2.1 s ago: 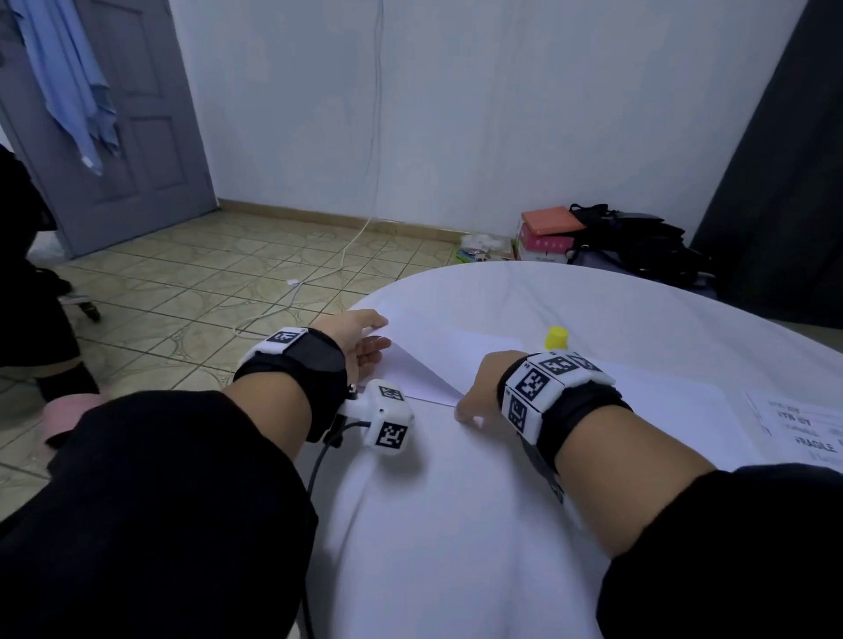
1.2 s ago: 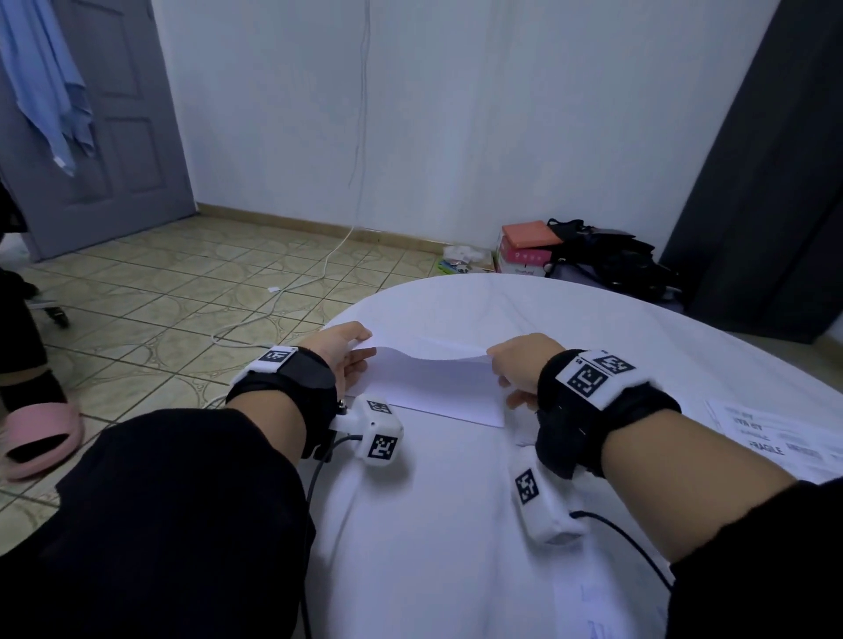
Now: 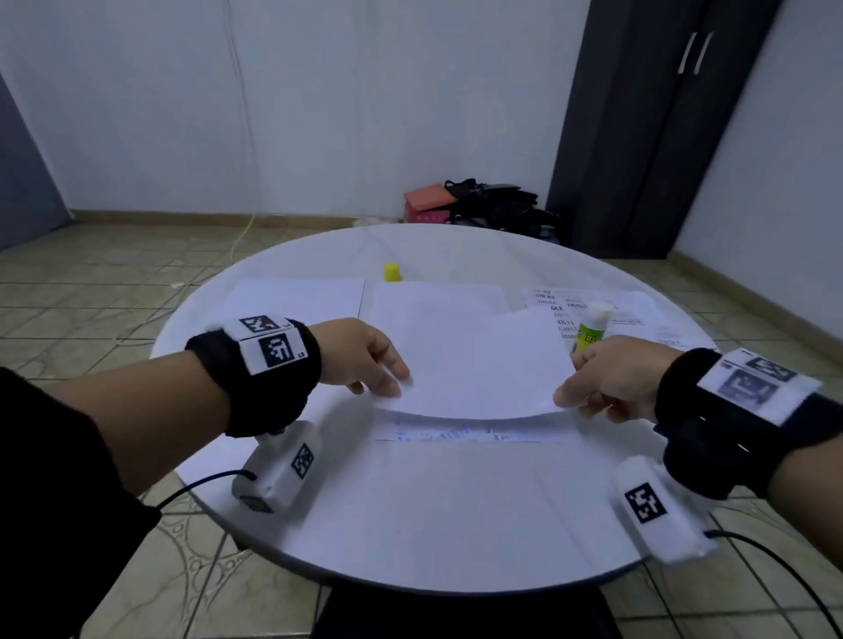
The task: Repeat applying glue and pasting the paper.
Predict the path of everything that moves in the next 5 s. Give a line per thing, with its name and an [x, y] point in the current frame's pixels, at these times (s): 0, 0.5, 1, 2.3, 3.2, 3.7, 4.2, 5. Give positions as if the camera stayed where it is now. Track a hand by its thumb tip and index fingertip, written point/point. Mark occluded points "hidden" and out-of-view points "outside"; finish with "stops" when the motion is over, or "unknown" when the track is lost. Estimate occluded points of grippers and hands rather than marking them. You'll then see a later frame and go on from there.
blank white paper sheet: [472, 362] [470, 387] [468, 388] [473, 388] [473, 387] [472, 387] [478, 395] [466, 393]
left hand: [402, 391]/[408, 378] [396, 421]/[398, 400] [399, 421]/[399, 400] [397, 426]/[395, 405] [395, 428]/[395, 405] [391, 427]/[391, 405] [489, 402]/[463, 376] [375, 439]/[393, 353]
right hand: [565, 413]/[567, 395] [564, 441]/[577, 415] [564, 440]/[579, 407] [567, 436]/[581, 420] [567, 433]/[585, 425] [566, 430]/[580, 424] [559, 423]/[550, 388] [561, 424]/[557, 411]

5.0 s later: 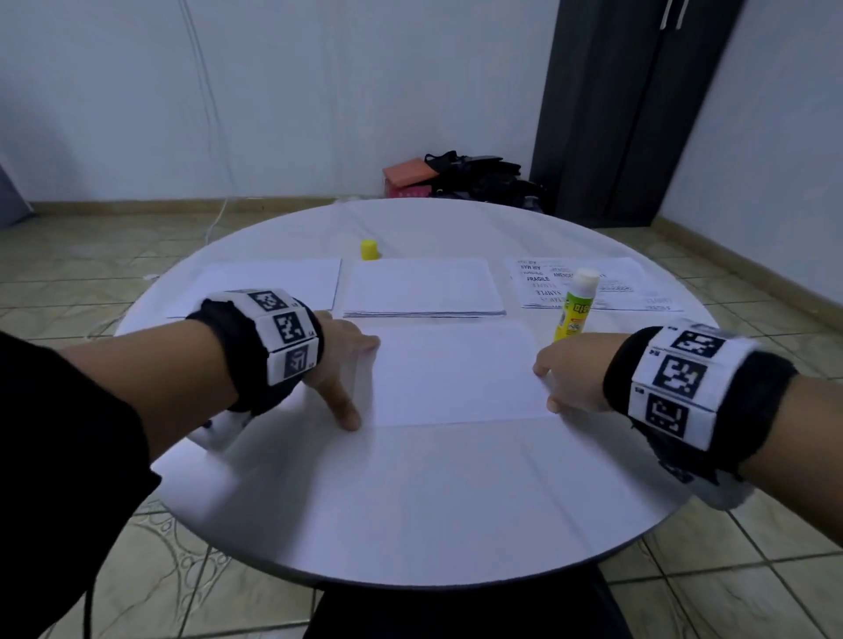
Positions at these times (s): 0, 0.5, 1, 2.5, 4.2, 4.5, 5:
blank white paper sheet: [450, 373] [423, 341] [457, 370] [459, 371] [450, 369] [458, 370] [448, 345]
left hand: [356, 427]/[373, 334] [356, 433]/[373, 352] [358, 427]/[376, 332] [376, 417]/[368, 345] [384, 388]/[378, 289] [401, 383]/[394, 328] [376, 366]/[398, 307]
right hand: [551, 399]/[546, 385] [371, 410]/[349, 366] [494, 406]/[469, 333] [548, 416]/[523, 371] [518, 375]/[497, 334] [554, 408]/[519, 363] [517, 388]/[518, 368]

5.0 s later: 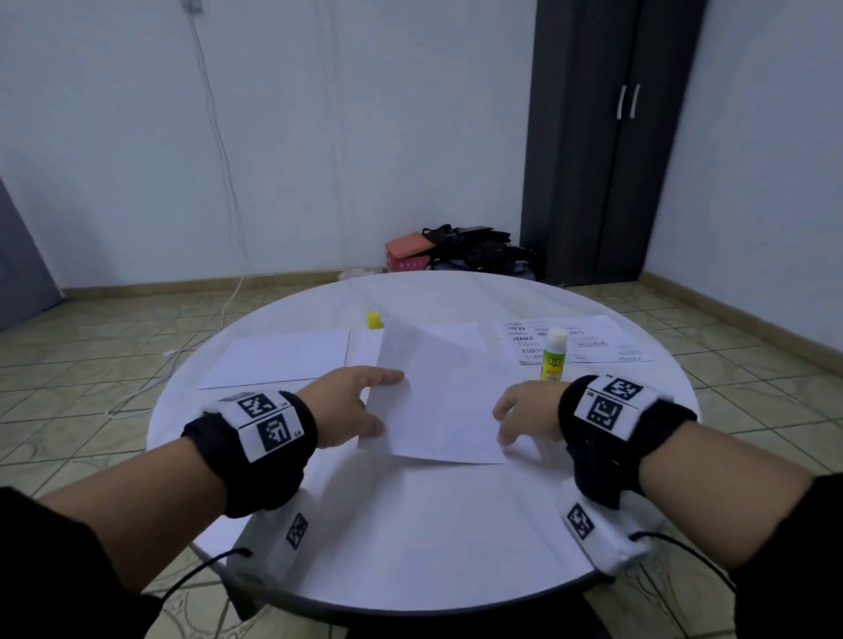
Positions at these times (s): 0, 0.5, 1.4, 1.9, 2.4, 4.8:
blank white paper sheet: [439, 399] [412, 351] [418, 346] [418, 324] stops
left hand: [381, 422]/[398, 370] [351, 377]/[356, 337] [382, 384]/[363, 349] [413, 392]/[389, 350] [499, 391]/[485, 359] [528, 347]/[536, 339]
right hand: [503, 435]/[505, 419] [471, 365]/[471, 362] [474, 376]/[473, 372] [450, 398]/[470, 386] [571, 451]/[585, 449] [567, 355]/[580, 347]

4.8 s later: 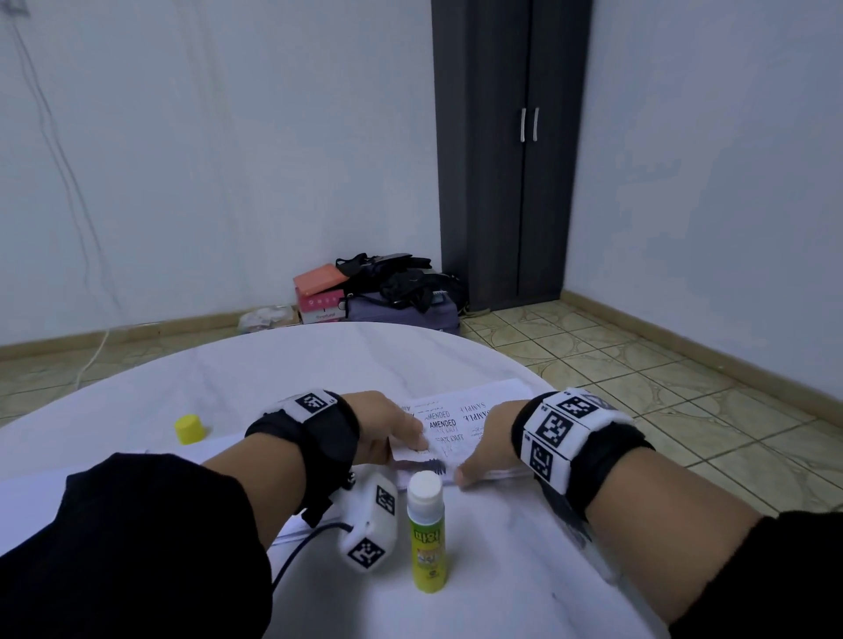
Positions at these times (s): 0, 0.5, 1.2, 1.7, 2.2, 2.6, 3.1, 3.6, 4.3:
printed paper sheet: [464, 427] [462, 419] [468, 418] [462, 427] [456, 413] [336, 452] outside outside outside
yellow glue stick: [427, 532] [427, 532] [427, 532] [427, 532] [427, 532] [427, 532] [408, 564] [191, 578] [78, 623]
left hand: [413, 455]/[424, 442] [416, 450]/[425, 436] [412, 449]/[421, 440] [412, 448]/[420, 435] [412, 440]/[421, 427] [260, 477]/[241, 456] outside outside outside

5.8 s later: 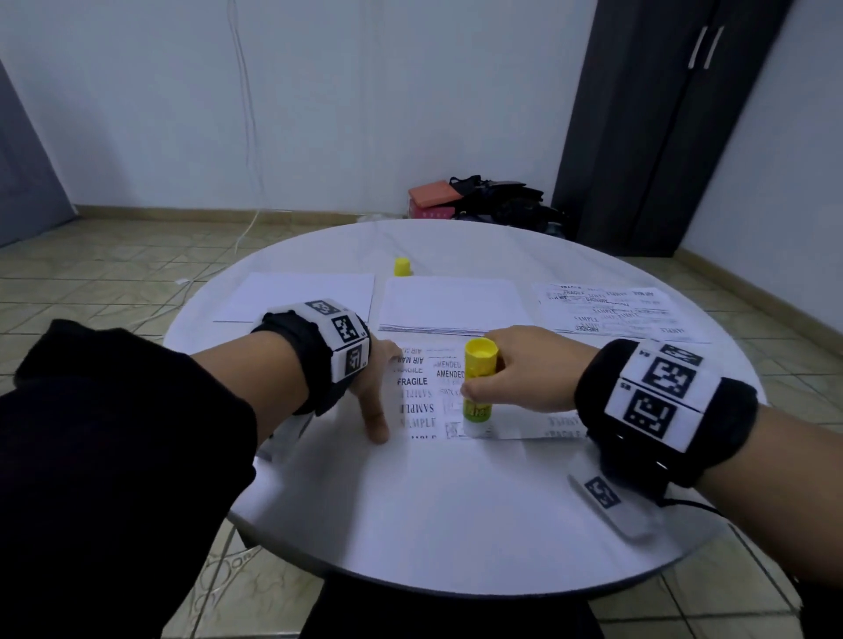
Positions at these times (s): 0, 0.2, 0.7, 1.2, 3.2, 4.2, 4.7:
printed paper sheet: [474, 391] [479, 392] [480, 395] [480, 393] [413, 394] stops
yellow glue stick: [479, 385] [547, 385] [545, 322] [594, 390] [595, 330] stops
right hand: [461, 383]/[486, 382] [527, 384]/[552, 387] [534, 320]/[549, 320] [583, 388]/[595, 392] unknown

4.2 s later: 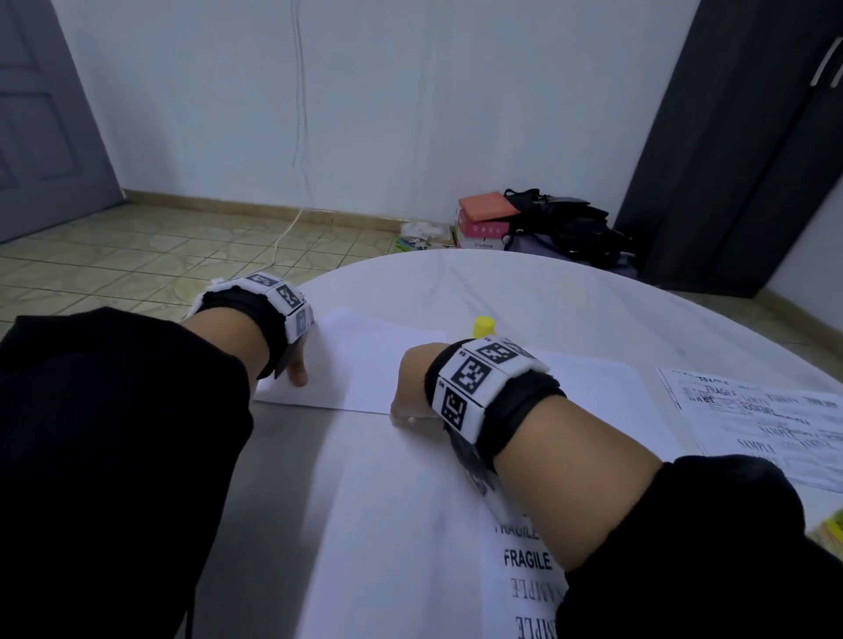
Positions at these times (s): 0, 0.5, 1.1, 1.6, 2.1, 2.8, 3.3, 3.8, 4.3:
blank white paper sheet: hidden [341, 357] [353, 352] [349, 349] [348, 348] [488, 362] [732, 622] outside outside

